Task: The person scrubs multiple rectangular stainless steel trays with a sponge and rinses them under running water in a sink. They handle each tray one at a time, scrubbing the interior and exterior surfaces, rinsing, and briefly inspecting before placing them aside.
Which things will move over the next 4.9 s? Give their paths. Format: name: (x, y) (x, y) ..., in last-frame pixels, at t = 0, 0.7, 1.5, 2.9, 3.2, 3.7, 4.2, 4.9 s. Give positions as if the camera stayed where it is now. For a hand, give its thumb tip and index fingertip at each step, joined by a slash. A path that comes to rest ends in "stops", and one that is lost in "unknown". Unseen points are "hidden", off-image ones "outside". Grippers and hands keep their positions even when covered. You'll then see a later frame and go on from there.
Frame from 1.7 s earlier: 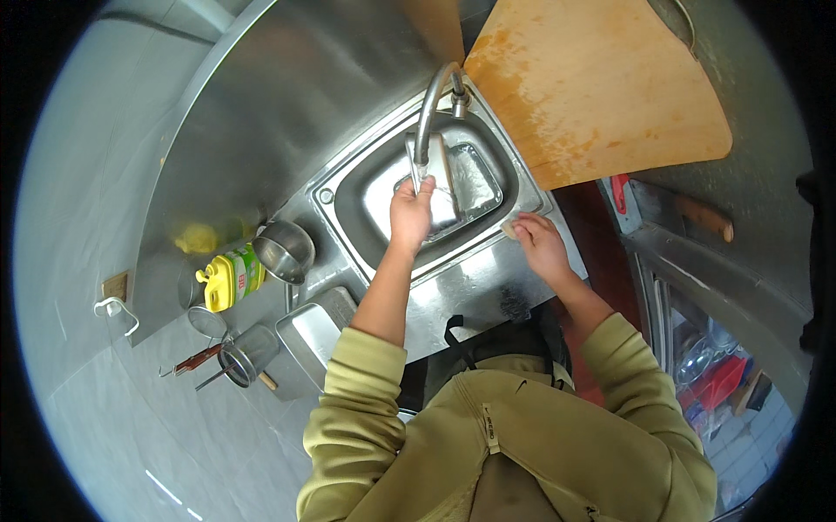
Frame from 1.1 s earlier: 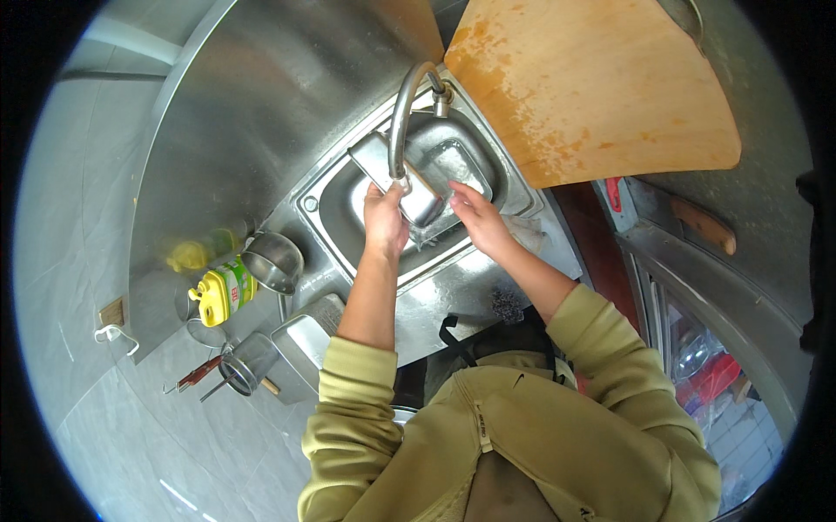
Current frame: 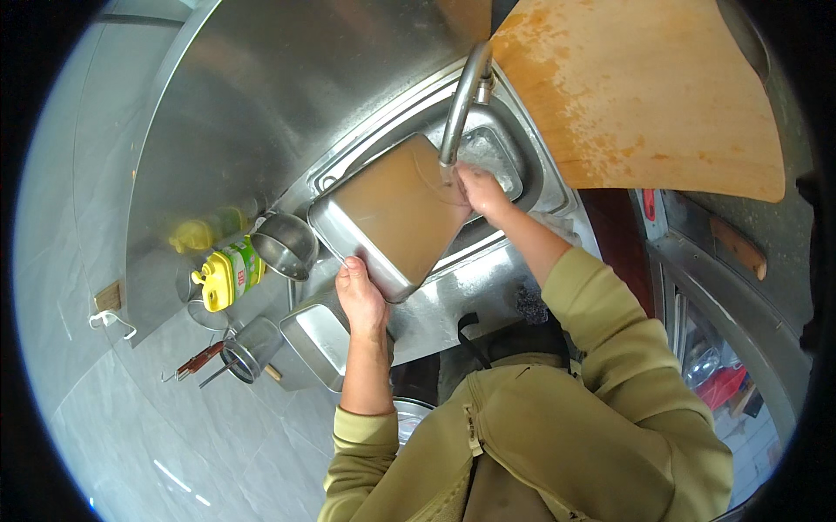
rectangular stainless steel tray: (389, 215) (448, 184) (415, 200) (295, 366) (330, 368) (334, 354) (347, 355) (332, 347)
rectangular stainless steel tray: (489, 159) hidden hidden (465, 178) (467, 176) (463, 158) (491, 157) (482, 182)
left hand: (358, 252)/(372, 242) (503, 261)/(502, 239) (470, 280)/(465, 269) (303, 421)/(295, 409) (339, 412)/(336, 397) (340, 395)/(342, 392) (376, 394)/(389, 390) (386, 361)/(405, 357)
right hand: (451, 169)/(448, 178) (525, 203)/(515, 191) (504, 198)/(491, 192) (518, 157)/(519, 160) (514, 149)/(520, 153) (482, 170)/(480, 162) (508, 156)/(517, 125) (524, 179)/(521, 179)

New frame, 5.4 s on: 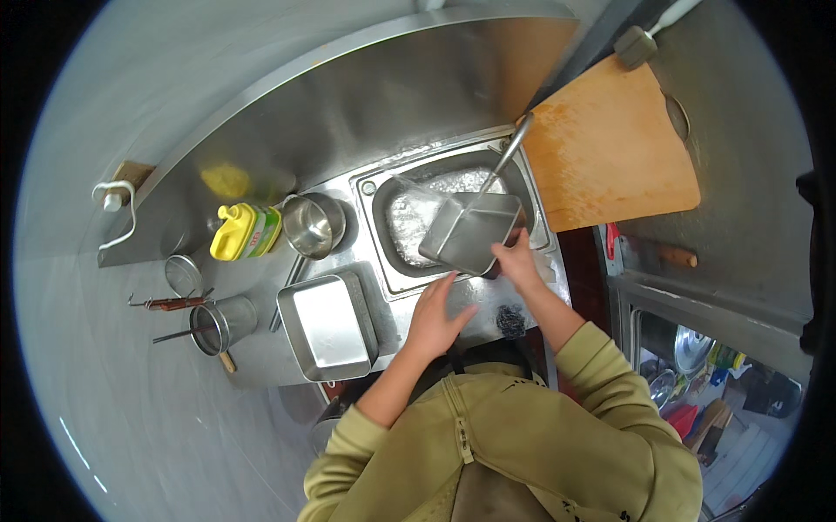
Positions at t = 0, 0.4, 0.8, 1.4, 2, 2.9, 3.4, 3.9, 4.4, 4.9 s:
rectangular stainless steel tray: (470, 232) (450, 227) (425, 232) (414, 268) (433, 227) (422, 222) (418, 263) (456, 264) (431, 275) (443, 290)
off-white dishcloth: (545, 268) (521, 257) (422, 255) (437, 192) (418, 269) (387, 229) (478, 172) (517, 216) (572, 292) (564, 276)
left hand: (470, 308)/(452, 280) (440, 255)/(443, 247) (374, 262)/(389, 252) (377, 305)/(380, 329) (353, 255)/(382, 240) (381, 278)/(396, 289) (387, 332)/(401, 338) (445, 364)/(420, 354) (393, 384)/(376, 315) (405, 380)/(409, 339)
right hand: (493, 244)/(505, 232) (524, 272)/(524, 255) (435, 282)/(431, 255) (445, 190)/(435, 197) (422, 292)/(411, 267) (396, 265)/(387, 235) (483, 183)/(462, 177) (522, 298)/(505, 266) (547, 302)/(543, 269) (559, 252)/(520, 229)

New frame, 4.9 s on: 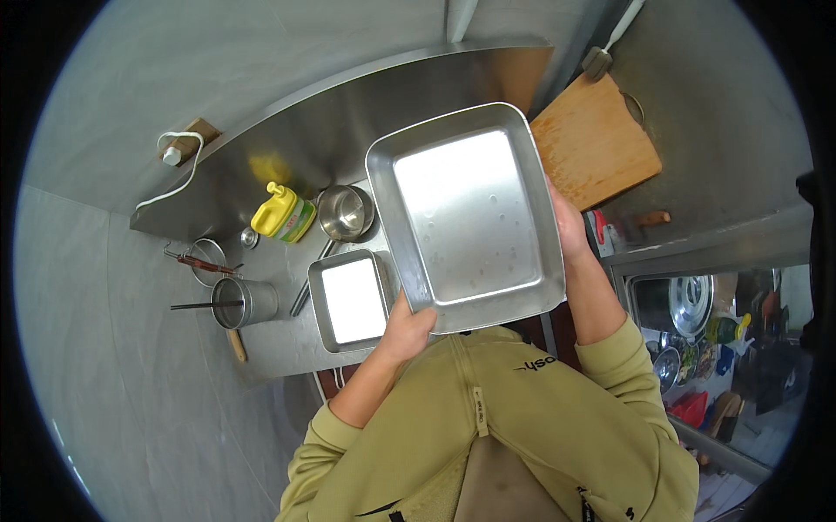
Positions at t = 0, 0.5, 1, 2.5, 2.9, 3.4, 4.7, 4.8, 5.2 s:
rectangular stainless steel tray: (466, 218) (460, 204) (445, 236) (471, 211) (459, 226) (466, 223) (401, 257) (380, 289) (345, 320)
off-white dishcloth: (557, 222) (555, 235) (554, 244) (545, 263) stops
left hand: (431, 312)/(436, 276) (423, 282)/(419, 264) (428, 277)/(425, 263) (462, 232)/(477, 235) (452, 259)/(463, 261) (456, 252)/(450, 247) (404, 327)/(373, 299) (395, 358)/(360, 339) (331, 377)/(316, 363)
right hand: (545, 177)/(518, 170) (557, 214)/(538, 194) (550, 250)/(548, 250) (548, 286)/(546, 282) (543, 282)/(540, 277) (548, 287)/(545, 283) (490, 168)/(503, 169) (495, 164)/(498, 168) (497, 209)/(496, 212)

